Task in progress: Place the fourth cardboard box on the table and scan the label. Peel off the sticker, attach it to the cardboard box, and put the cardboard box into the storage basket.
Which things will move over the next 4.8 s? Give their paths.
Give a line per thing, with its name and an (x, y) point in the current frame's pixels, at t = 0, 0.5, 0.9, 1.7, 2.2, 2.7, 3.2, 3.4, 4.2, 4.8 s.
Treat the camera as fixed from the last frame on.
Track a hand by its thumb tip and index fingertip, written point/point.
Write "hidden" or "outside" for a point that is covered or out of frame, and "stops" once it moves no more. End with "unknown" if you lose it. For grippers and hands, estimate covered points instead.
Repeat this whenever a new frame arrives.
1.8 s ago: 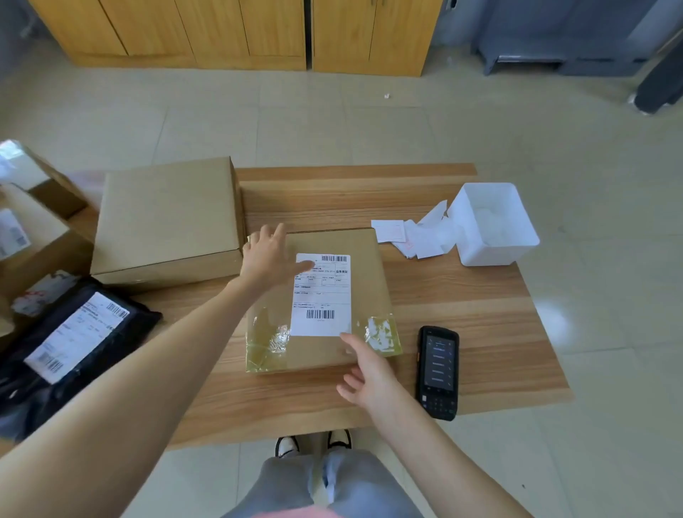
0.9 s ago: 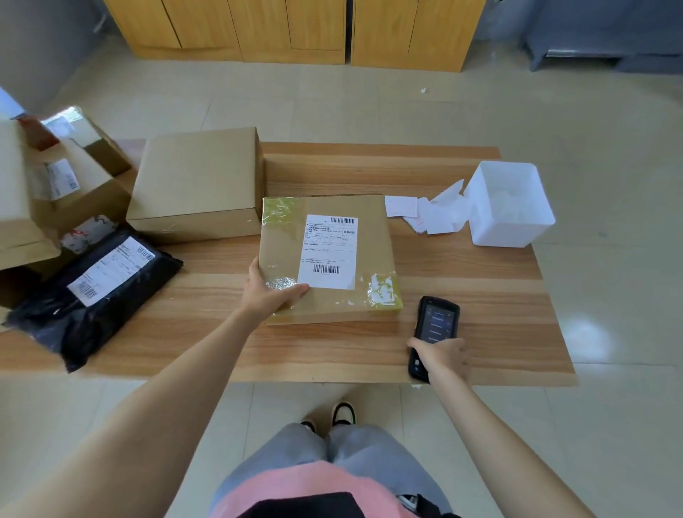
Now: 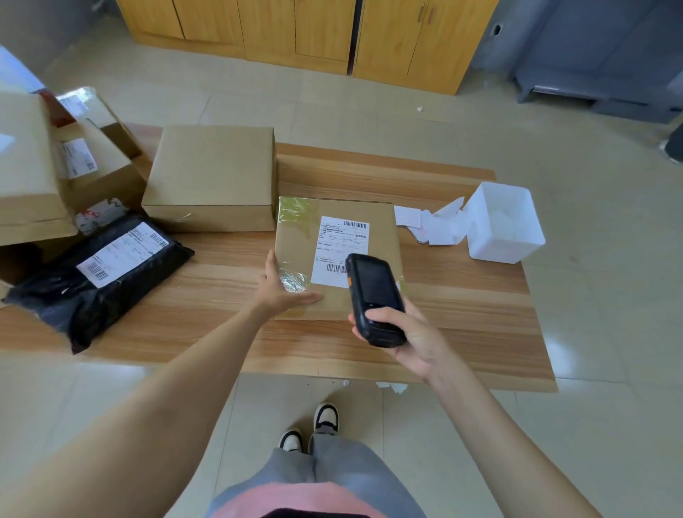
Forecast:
black handheld barcode scanner: (376, 299) (347, 330) (349, 338) (448, 298) (437, 318) (438, 322) stops
left hand: (323, 298)/(269, 252) (318, 297)/(274, 259) (319, 297)/(277, 263) (320, 295)/(276, 264) (318, 296)/(275, 265) (319, 296)/(276, 266) (323, 256)/(299, 227) (340, 238)/(325, 218) (424, 218)/(407, 205) (413, 211)/(399, 199)
right hand: (364, 322)/(362, 292) (326, 358)/(336, 319) (329, 363)/(339, 328) (427, 315)/(448, 292) (421, 340)/(440, 318) (419, 344)/(445, 329) (425, 275)/(436, 268) (415, 260)/(425, 253) (484, 228)/(486, 222) (440, 214)/(439, 204)

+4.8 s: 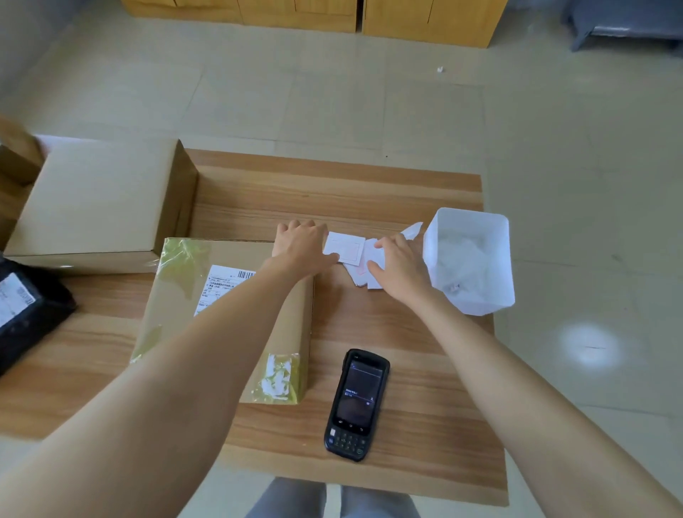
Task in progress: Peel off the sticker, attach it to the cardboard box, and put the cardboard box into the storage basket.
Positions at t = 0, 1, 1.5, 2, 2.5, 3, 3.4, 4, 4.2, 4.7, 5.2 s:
small white sticker: (345, 248) (346, 237) (377, 204) (371, 277) (357, 299) (351, 305) (342, 294) (341, 289) (343, 284) (347, 275) (361, 248)
left hand: (336, 253)/(324, 233) (335, 247)/(322, 227) (357, 214)/(346, 172) (354, 278)/(350, 283) (355, 282)/(357, 272) (352, 276)/(349, 282) (353, 262)/(351, 271) (360, 260)/(361, 265) (358, 255)/(361, 259) (368, 246)/(369, 248) (376, 240)/(360, 222)
right hand: (371, 257)/(377, 240) (349, 252)/(362, 220) (381, 227)/(397, 180) (372, 295)/(392, 249) (375, 284)/(373, 289) (370, 273)/(365, 275) (367, 261)/(360, 279) (361, 258)/(359, 269) (361, 252)/(359, 264) (370, 246)/(363, 259) (386, 231)/(373, 246)

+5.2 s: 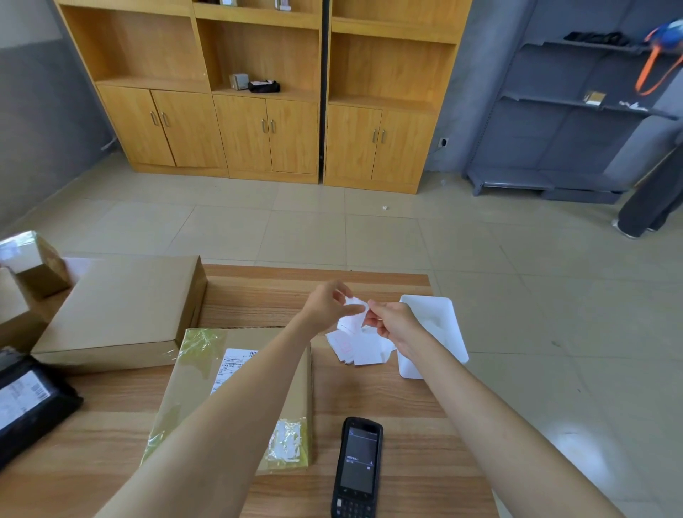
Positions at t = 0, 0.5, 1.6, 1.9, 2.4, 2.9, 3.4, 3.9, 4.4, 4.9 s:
left hand: (363, 309)/(351, 299) (360, 307)/(359, 309) (357, 304)/(354, 314) (357, 304)/(357, 313) (361, 305)/(358, 315) (358, 306)/(357, 313) (361, 309)/(359, 315) (360, 312)/(360, 317) (361, 309)/(356, 318) (357, 312)/(354, 320)

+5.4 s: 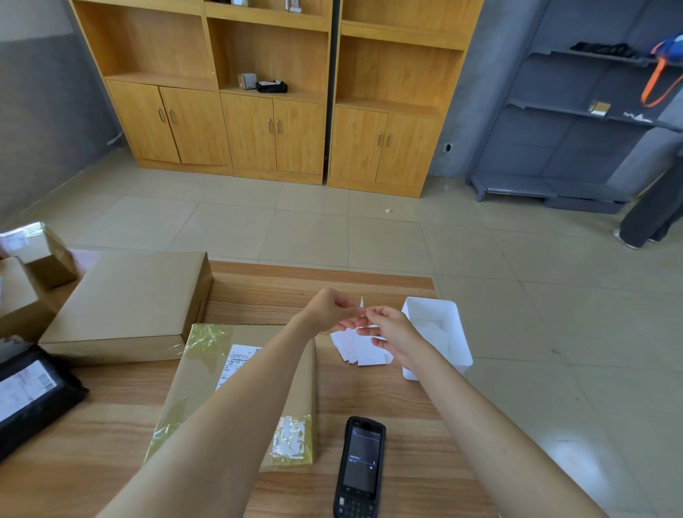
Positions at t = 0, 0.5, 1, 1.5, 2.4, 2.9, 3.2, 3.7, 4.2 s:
small white sticker: (361, 313) (363, 316) (365, 319) (354, 303) (363, 321) (352, 313) (345, 309) (336, 302) (307, 303)
translucent sticker backing paper: hidden hidden hidden hidden (368, 329) (364, 316) (365, 315) (378, 312) (411, 326)
left hand: (364, 311)/(359, 319) (359, 311)/(356, 319) (362, 311)/(361, 319) (357, 309)/(358, 316) (347, 307)/(349, 316) (330, 299)/(330, 306) (318, 297)/(317, 302) (304, 293)/(307, 300) (299, 287)/(299, 298)
right hand: (368, 310)/(359, 314) (359, 307)/(356, 313) (363, 312)/(356, 314) (363, 313)/(358, 314) (373, 321)/(363, 329) (378, 322)/(370, 328) (386, 323)/(379, 330) (406, 318)/(396, 331) (427, 319)/(414, 328)

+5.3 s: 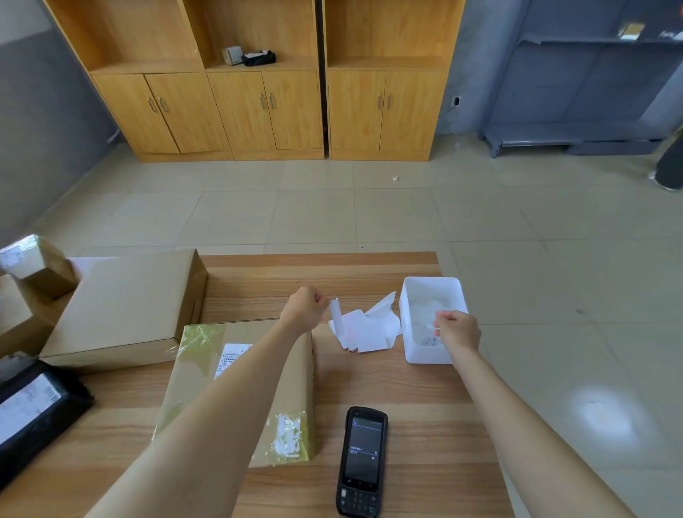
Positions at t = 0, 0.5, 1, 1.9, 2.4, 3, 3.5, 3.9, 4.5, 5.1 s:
small white sticker: (335, 315) (332, 321) (308, 334) (275, 329) (273, 375) (276, 428) (275, 434) (272, 435) stops
left hand: (322, 300)/(321, 307) (318, 295)/(329, 301) (278, 313)/(287, 321) (253, 328)/(254, 331) (251, 380)/(247, 387) (258, 442)/(250, 436) (256, 449)/(248, 448) (251, 433)/(245, 429) (264, 452)/(268, 425) (222, 446)/(229, 422)
right hand: (441, 320)/(434, 317) (400, 314)/(397, 310) (342, 314)/(336, 324) (291, 335)/(296, 335) (296, 371)/(303, 361) (301, 415)/(306, 408) (297, 414)/(306, 411) (299, 410)/(312, 395) (278, 444)/(288, 416) (291, 445)/(312, 403)

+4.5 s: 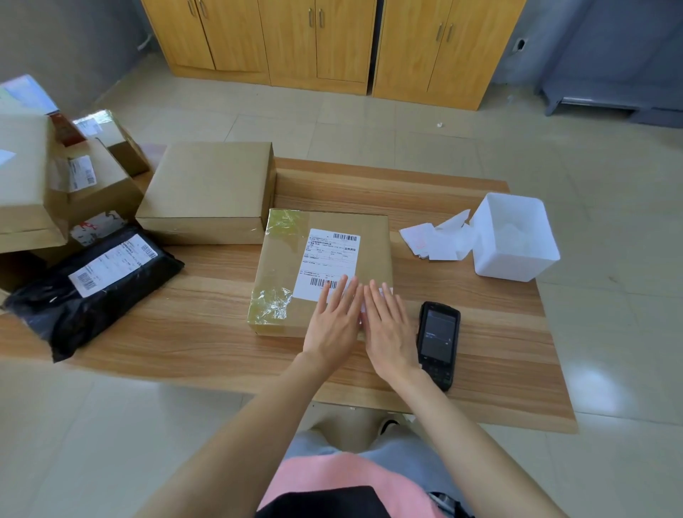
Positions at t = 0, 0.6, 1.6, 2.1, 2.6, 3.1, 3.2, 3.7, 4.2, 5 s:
taped cardboard box with shipping label: (323, 272) (323, 272) (326, 271) (326, 273) (333, 259) (239, 303) (200, 330) outside outside outside
small white sticker: (363, 304) (363, 304) (369, 306) (369, 308) (390, 291) (321, 308) (290, 323) (35, 474) outside outside
left hand: (354, 321)/(351, 304) (315, 311)/(315, 297) (287, 270)/(276, 275) (289, 275)/(282, 279) (298, 262)/(283, 272) (195, 334)/(181, 348) (156, 374)/(144, 386) outside unknown
right hand: (367, 316)/(371, 299) (389, 311)/(396, 289) (363, 270)/(384, 273) (363, 272)/(383, 277) (374, 256)/(386, 255) (282, 276)/(295, 265) (246, 294)/(258, 278) outside/(5, 407) outside outside

